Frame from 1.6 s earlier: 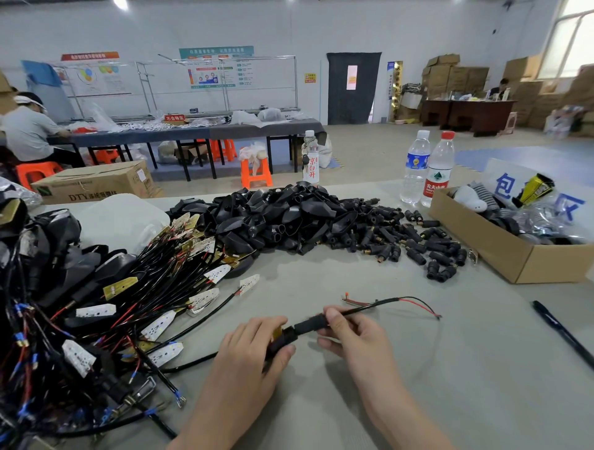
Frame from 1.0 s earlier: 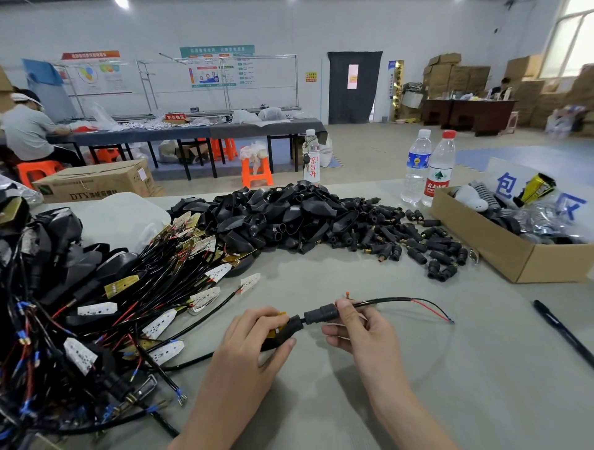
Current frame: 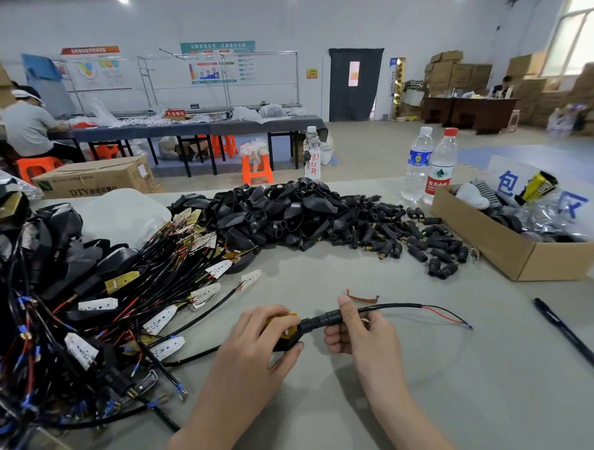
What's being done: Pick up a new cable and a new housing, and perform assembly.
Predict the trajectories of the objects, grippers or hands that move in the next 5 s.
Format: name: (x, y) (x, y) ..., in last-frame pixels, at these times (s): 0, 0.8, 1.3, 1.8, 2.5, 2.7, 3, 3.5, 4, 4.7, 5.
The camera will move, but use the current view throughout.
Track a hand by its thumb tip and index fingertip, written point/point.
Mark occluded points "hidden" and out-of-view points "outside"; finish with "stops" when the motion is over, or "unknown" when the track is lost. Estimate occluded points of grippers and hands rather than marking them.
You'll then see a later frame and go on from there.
black turn signal assembly with amber board and cable: (303, 326) (298, 320) (301, 319) (300, 319) (303, 321) (299, 327) (300, 328) (304, 320) (303, 317) (300, 318) (293, 299)
left hand: (298, 343)/(297, 322) (298, 339)/(283, 307) (297, 348)/(277, 294) (297, 335)/(273, 289) (275, 321)/(272, 325) (270, 324)/(269, 329) (273, 326)/(271, 326) (274, 319)/(282, 315) (274, 318)/(283, 314) (270, 315)/(276, 312) (265, 309)/(277, 304)
right hand: (340, 296)/(333, 321) (335, 300)/(323, 319) (332, 301)/(323, 319) (331, 302)/(322, 315) (331, 305)/(325, 311) (328, 309)/(321, 315) (331, 306)/(325, 315) (351, 292)/(340, 303) (377, 286)/(365, 291) (338, 304)/(335, 303) (333, 297)/(327, 300)

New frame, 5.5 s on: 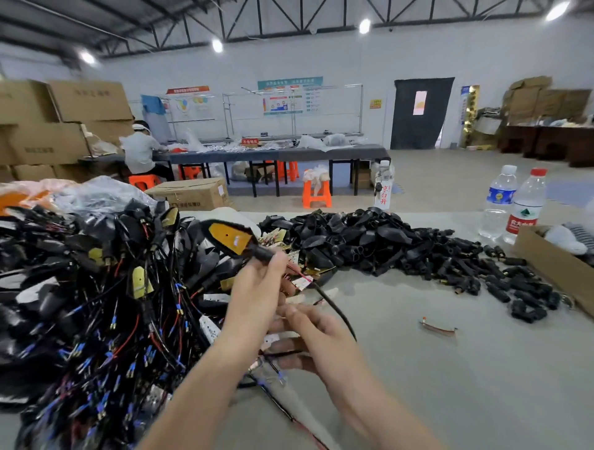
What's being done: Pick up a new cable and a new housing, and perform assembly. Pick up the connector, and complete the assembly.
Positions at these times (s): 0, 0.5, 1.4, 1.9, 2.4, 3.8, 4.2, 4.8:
black turn signal assembly with amber board and cable: (254, 250) (148, 213) (173, 228) stops
black cable with yellow LED board and red lead: hidden hidden hidden hidden (259, 255) (230, 227) (246, 237) (212, 244)
left hand: (280, 251)/(292, 266) (143, 186)/(122, 183) (259, 282)/(261, 281) (251, 228)/(268, 222) (264, 235)/(278, 230) (228, 238)/(236, 235) (241, 240)/(246, 251) (203, 251)/(214, 260)
right hand: (288, 309)/(274, 311) (270, 290)/(257, 287) (350, 319)/(339, 310) (365, 320)/(353, 312) (365, 326)/(353, 316) (379, 336)/(367, 327) (356, 303)/(344, 296) (263, 253)/(266, 255)

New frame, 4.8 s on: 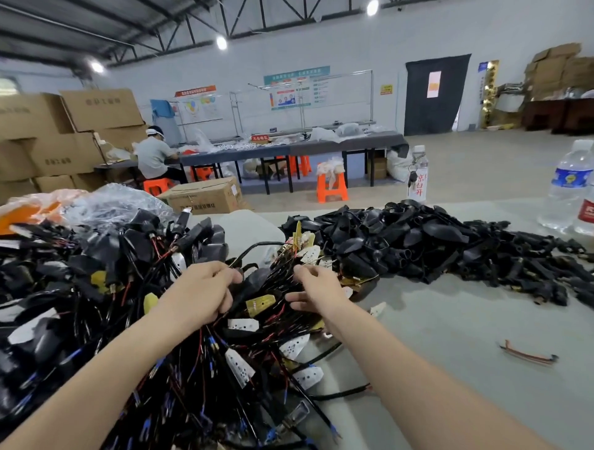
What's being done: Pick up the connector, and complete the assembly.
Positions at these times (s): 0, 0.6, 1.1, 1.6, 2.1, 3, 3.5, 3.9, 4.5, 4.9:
black cable with yellow LED board and red lead: (237, 261) (238, 264) (245, 253) (258, 261) (255, 261) (263, 266) (270, 269) (295, 277) (299, 278) (295, 264)
left hand: (226, 270)/(239, 280) (234, 274)/(247, 264) (266, 245)/(269, 249) (260, 248)/(270, 258) (257, 246)/(267, 255) (268, 251)/(277, 262) (273, 255)/(280, 260) (297, 276)/(306, 275) (300, 275)/(306, 274) (295, 256)/(299, 268)
right hand: (296, 266)/(298, 266) (290, 265)/(279, 258) (277, 258)/(273, 267) (283, 249)/(271, 258) (279, 255)/(267, 266) (286, 245)/(287, 246) (294, 243)/(295, 234) (309, 242)/(307, 241) (316, 247)/(310, 259) (311, 246)/(306, 245)

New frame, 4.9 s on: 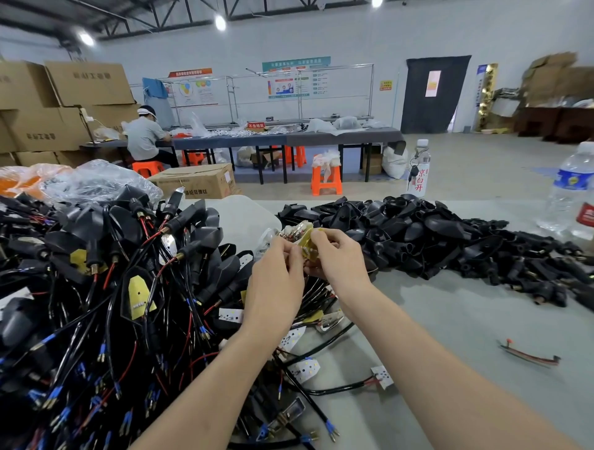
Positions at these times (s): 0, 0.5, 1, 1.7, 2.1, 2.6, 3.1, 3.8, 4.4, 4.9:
black cable with yellow LED board and red lead: (295, 252) (276, 251) (281, 181) (266, 170) (347, 291) (371, 340) (379, 383) (379, 384) (365, 383) (364, 382)
left hand: (296, 243)/(299, 256) (272, 238)/(279, 245) (305, 155)/(302, 182) outside/(244, 8) (290, 186)/(293, 214) (348, 331)/(303, 321) (456, 375)/(456, 375) (441, 358)/(452, 356) (409, 332)/(432, 332) (405, 331)/(420, 321)
right hand: (312, 234)/(307, 233) (328, 239)/(321, 242) (318, 247)/(320, 246) (299, 256)/(310, 226) (418, 326)/(403, 329) (456, 365)/(439, 363) (477, 365)/(465, 366) (501, 345)/(496, 339) (441, 254)/(435, 253) (415, 249)/(407, 245)

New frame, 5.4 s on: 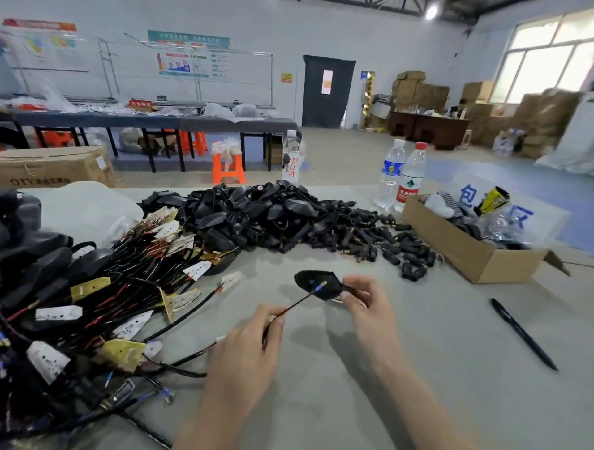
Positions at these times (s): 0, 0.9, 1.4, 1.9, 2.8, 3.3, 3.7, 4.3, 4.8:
black cable with yellow LED board and red lead: (218, 343) (256, 340) (268, 335) (294, 329) (336, 303) (338, 300) (336, 300) (343, 295) (339, 299)
black plastic housing shell: (317, 283) (295, 305) (290, 324) (307, 323) (314, 316) (310, 309) (293, 318) (299, 308) (286, 313)
left hand: (283, 321)/(281, 313) (283, 329)/(286, 326) (289, 326)/(289, 318) (291, 333)/(290, 335) (256, 315)/(257, 298) (261, 309)/(265, 298) (277, 307)/(277, 304) (271, 309)/(270, 309) (279, 310)/(273, 306)
right hand: (343, 294)/(341, 281) (320, 307)/(325, 291) (306, 299)/(290, 300) (350, 285)/(339, 281) (345, 289)/(338, 280) (344, 287)/(339, 278) (322, 295)/(320, 290) (331, 288)/(329, 282) (325, 292)/(322, 284)

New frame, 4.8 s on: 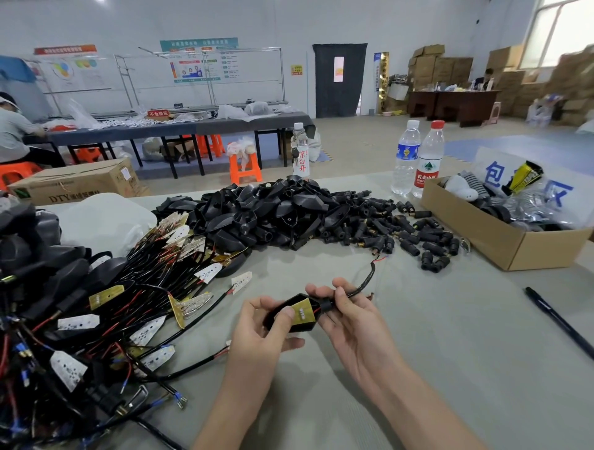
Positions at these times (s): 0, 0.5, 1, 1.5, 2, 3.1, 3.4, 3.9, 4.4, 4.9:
black cable with yellow LED board and red lead: (348, 297) (327, 289) (337, 295) (340, 293) (338, 296) (239, 343) (241, 344) (246, 343) (246, 347) (251, 348)
black plastic housing shell: (293, 314) (273, 306) (272, 310) (271, 311) (271, 313) (200, 331) (198, 331) (199, 329) (200, 333) (206, 330)
black cylindrical connectors with threaded tips: hidden hidden hidden hidden hidden hidden (384, 245) (376, 254) (382, 283) (366, 291)
left hand: (286, 311)/(279, 307) (265, 302)/(265, 293) (265, 304)/(267, 296) (266, 305)/(267, 295) (265, 307)/(268, 297) (282, 312)/(286, 308) (287, 311)/(289, 324) (293, 319)/(284, 336) (295, 310)/(300, 311) (303, 315)/(303, 315)
right hand: (333, 291)/(329, 282) (359, 273)/(342, 271) (368, 273)/(365, 267) (334, 293)/(340, 280) (325, 298)/(334, 287) (352, 259)/(352, 241) (377, 246)/(386, 234) (371, 261)/(364, 255) (390, 291)/(381, 277) (372, 299)/(366, 285)

